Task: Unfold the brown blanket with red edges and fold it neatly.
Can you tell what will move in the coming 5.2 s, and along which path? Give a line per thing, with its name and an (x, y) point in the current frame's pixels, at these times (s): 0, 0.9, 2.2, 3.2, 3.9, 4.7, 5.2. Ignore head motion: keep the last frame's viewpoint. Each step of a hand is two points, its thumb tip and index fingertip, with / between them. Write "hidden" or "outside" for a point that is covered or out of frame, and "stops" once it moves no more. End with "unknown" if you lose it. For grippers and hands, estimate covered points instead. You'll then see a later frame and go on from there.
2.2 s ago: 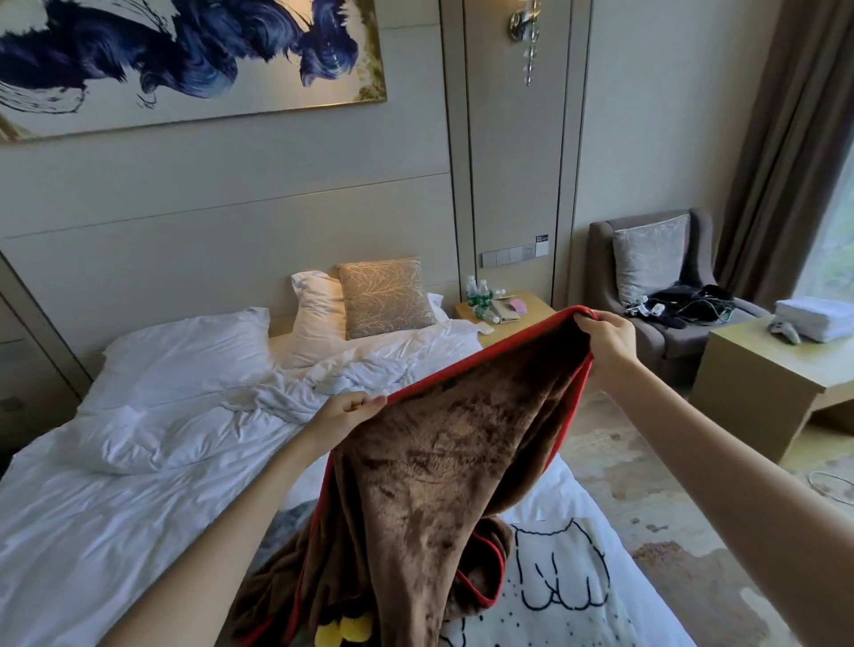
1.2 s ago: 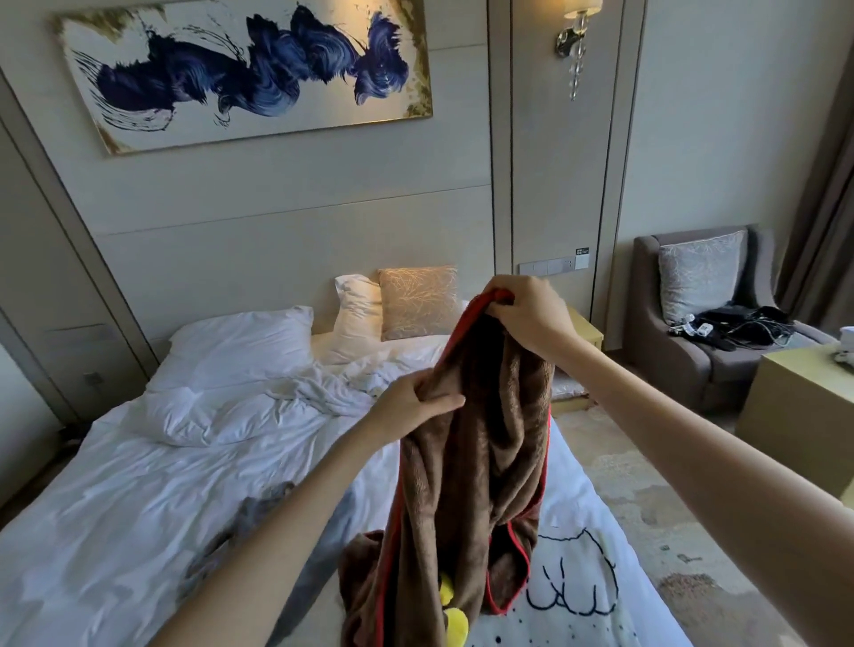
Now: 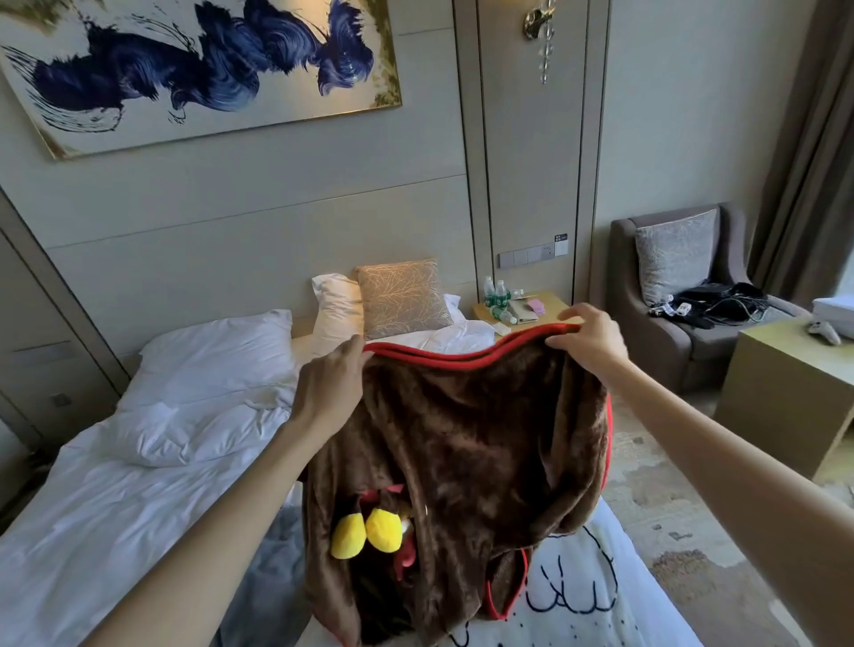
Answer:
brown blanket with red edges: (454, 467) (435, 461) (427, 474) outside outside outside (393, 638)
left hand: (367, 349)/(358, 351) (361, 420)/(340, 429) (266, 387)/(271, 394) outside outside outside/(364, 646) outside
right hand: (549, 342)/(559, 323) (485, 331)/(483, 331) (497, 356)/(504, 357) outside outside (398, 625)/(401, 615) (444, 384)/(443, 367)

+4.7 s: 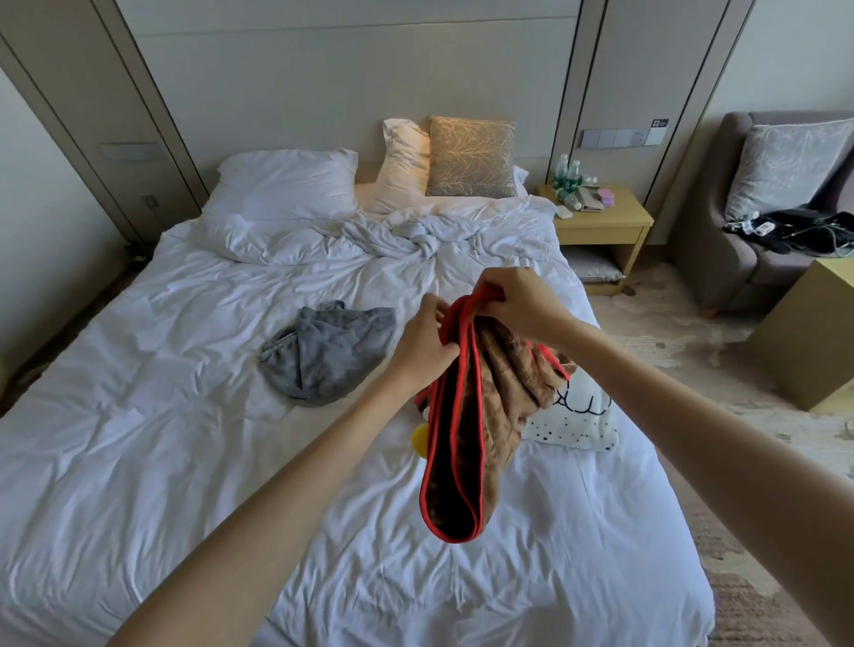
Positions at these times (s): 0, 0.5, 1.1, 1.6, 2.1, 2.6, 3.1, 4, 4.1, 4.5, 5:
brown blanket with red edges: (478, 407) (474, 307) (492, 135) (503, 343) (604, 418) (429, 414) (371, 363) (389, 379) (387, 380) (384, 383) (389, 443)
left hand: (455, 342)/(448, 320) (344, 360)/(351, 353) outside (97, 34)/(117, 56) outside (42, 121)/(62, 122) (212, 267)/(214, 265) (319, 324)/(319, 325) (322, 321)/(322, 325) (333, 349)/(336, 346) (329, 523)/(328, 511)
right hand: (476, 306)/(478, 303) (569, 107)/(570, 96) outside (782, 69)/(776, 73) outside (652, 163)/(641, 156) (476, 266)/(478, 261) (446, 315)/(451, 319) (444, 321)/(457, 322) (434, 348)/(435, 334) (466, 527)/(477, 519)

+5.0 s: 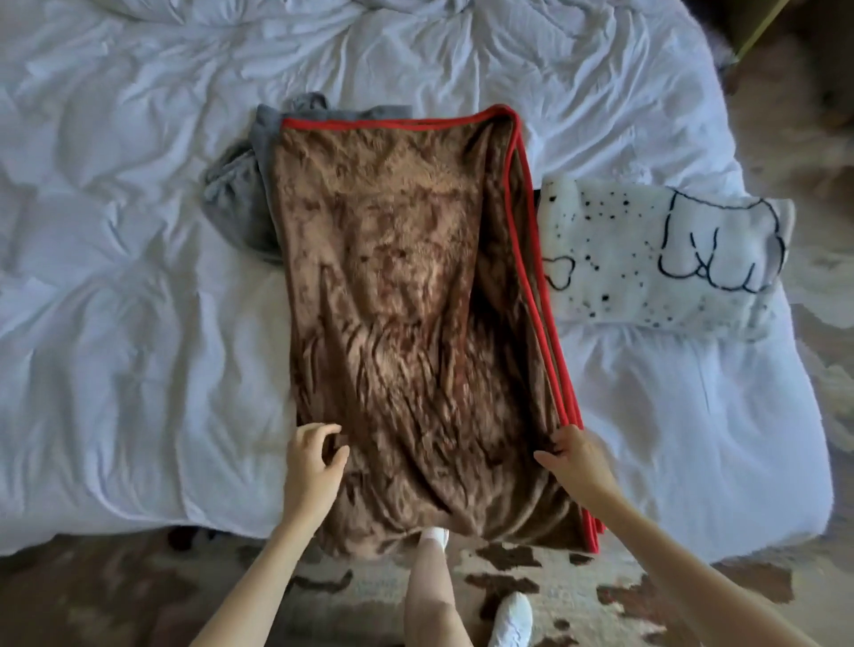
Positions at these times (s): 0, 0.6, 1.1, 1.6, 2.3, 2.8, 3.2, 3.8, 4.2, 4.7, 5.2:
brown blanket with red edges: (420, 334) (441, 351) (435, 360) (444, 387) (439, 384) (433, 402) (441, 407) (439, 426) (447, 398) (515, 411) (575, 301)
left hand: (345, 448)/(341, 432) (351, 513)/(322, 492) (360, 516)/(347, 517) (316, 526)/(320, 540) (399, 628)/(376, 581) (260, 563)/(244, 561) (268, 636)/(287, 615) (341, 579)/(351, 549) (486, 530)/(486, 494) (542, 430)/(597, 356) unknown
right hand: (539, 453)/(552, 441) (585, 497)/(590, 497) (582, 530)/(588, 534) (607, 530)/(622, 531) (622, 539)/(634, 527) (652, 523)/(653, 526) (652, 549)/(659, 557) (569, 539)/(601, 502) (533, 518)/(540, 472) (597, 455)/(625, 408) (770, 355)/(731, 311)

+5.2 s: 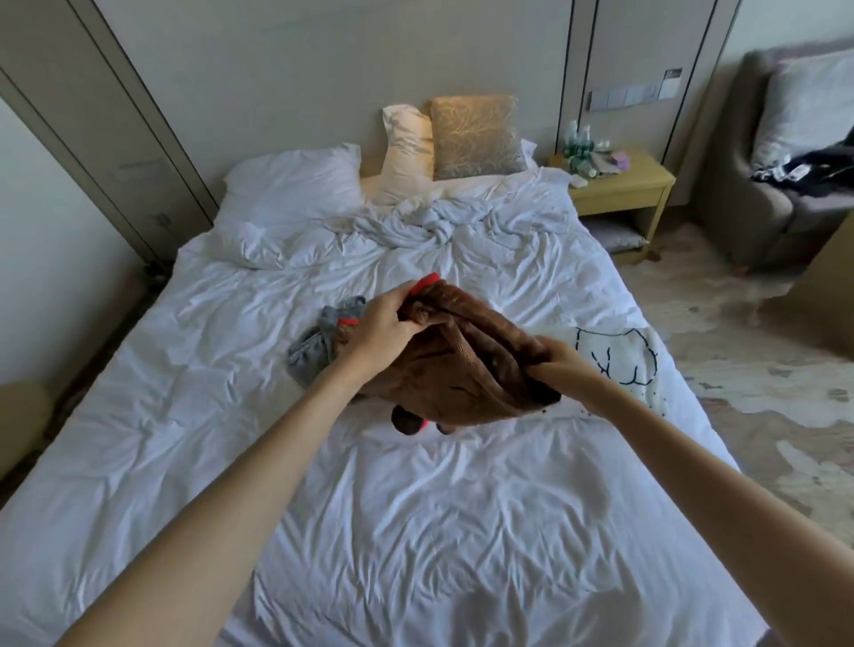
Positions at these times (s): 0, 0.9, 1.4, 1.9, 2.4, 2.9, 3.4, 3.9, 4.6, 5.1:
brown blanket with red edges: (454, 360) (445, 127) (479, 150) (483, 209) (416, 240) (299, 2) (372, 269) (414, 395) (414, 370) (415, 370)
left hand: (443, 315)/(450, 280) outside outside unknown

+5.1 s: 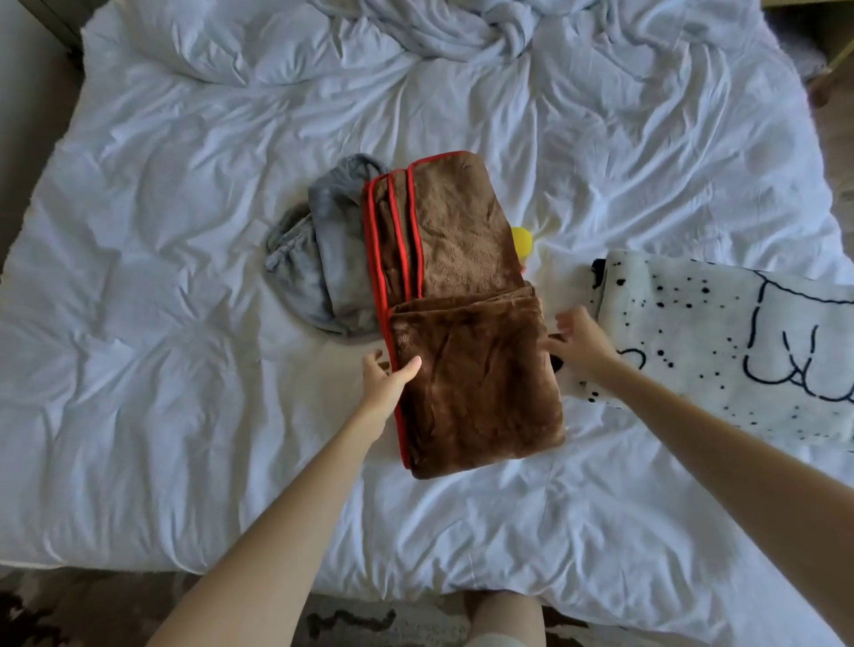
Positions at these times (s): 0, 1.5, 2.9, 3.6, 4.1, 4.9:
brown blanket with red edges: (464, 327) (457, 247) (473, 263) (506, 276) (674, 267) (689, 337)
left hand: (420, 359)/(385, 352) (407, 169)/(369, 152) (424, 150)/(424, 172) (453, 200)/(460, 230) (649, 169)/(635, 187) (687, 264)/(647, 278)
right hand: (536, 341)/(553, 329) (520, 188)/(548, 188) (535, 165)/(562, 189) (557, 199)/(570, 220) (846, 194)/(842, 217) outside

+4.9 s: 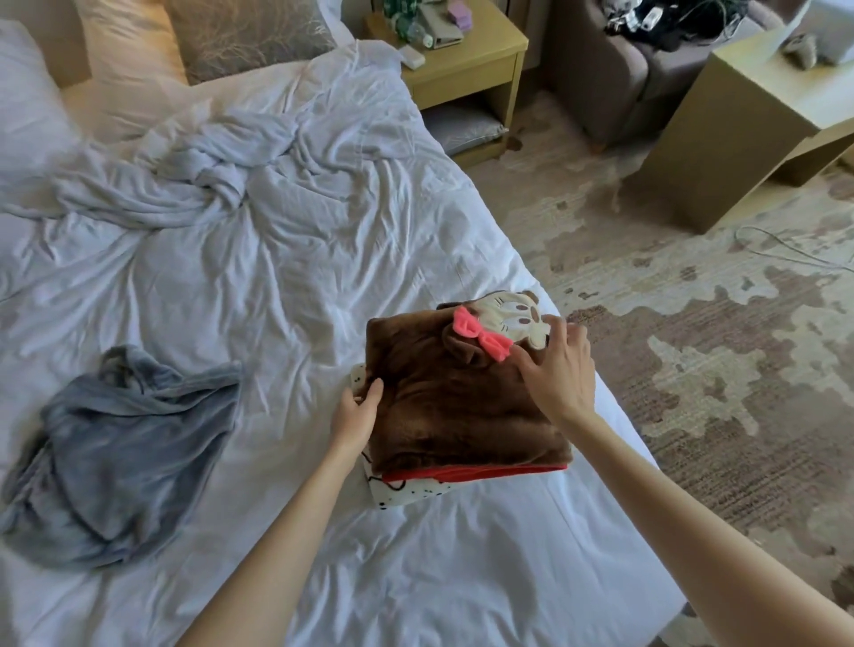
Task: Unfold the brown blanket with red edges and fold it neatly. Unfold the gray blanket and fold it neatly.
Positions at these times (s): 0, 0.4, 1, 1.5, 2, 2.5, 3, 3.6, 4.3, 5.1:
brown blanket with red edges: (464, 390) (483, 392) (463, 371) stops
gray blanket: (123, 456) (123, 456) (123, 456) (149, 443) (110, 448) (142, 376) (158, 303) (121, 299) (98, 326) (163, 249)
left hand: (378, 378)/(369, 390) (238, 412)/(242, 421) (161, 550)/(146, 538) (135, 538)/(132, 544) (38, 388)/(46, 397) outside outside outside unknown
right hand: (508, 344)/(543, 319) (336, 369)/(344, 342) (217, 485)/(208, 463) (199, 482)/(202, 480) (119, 446)/(109, 409) outside outside outside unknown

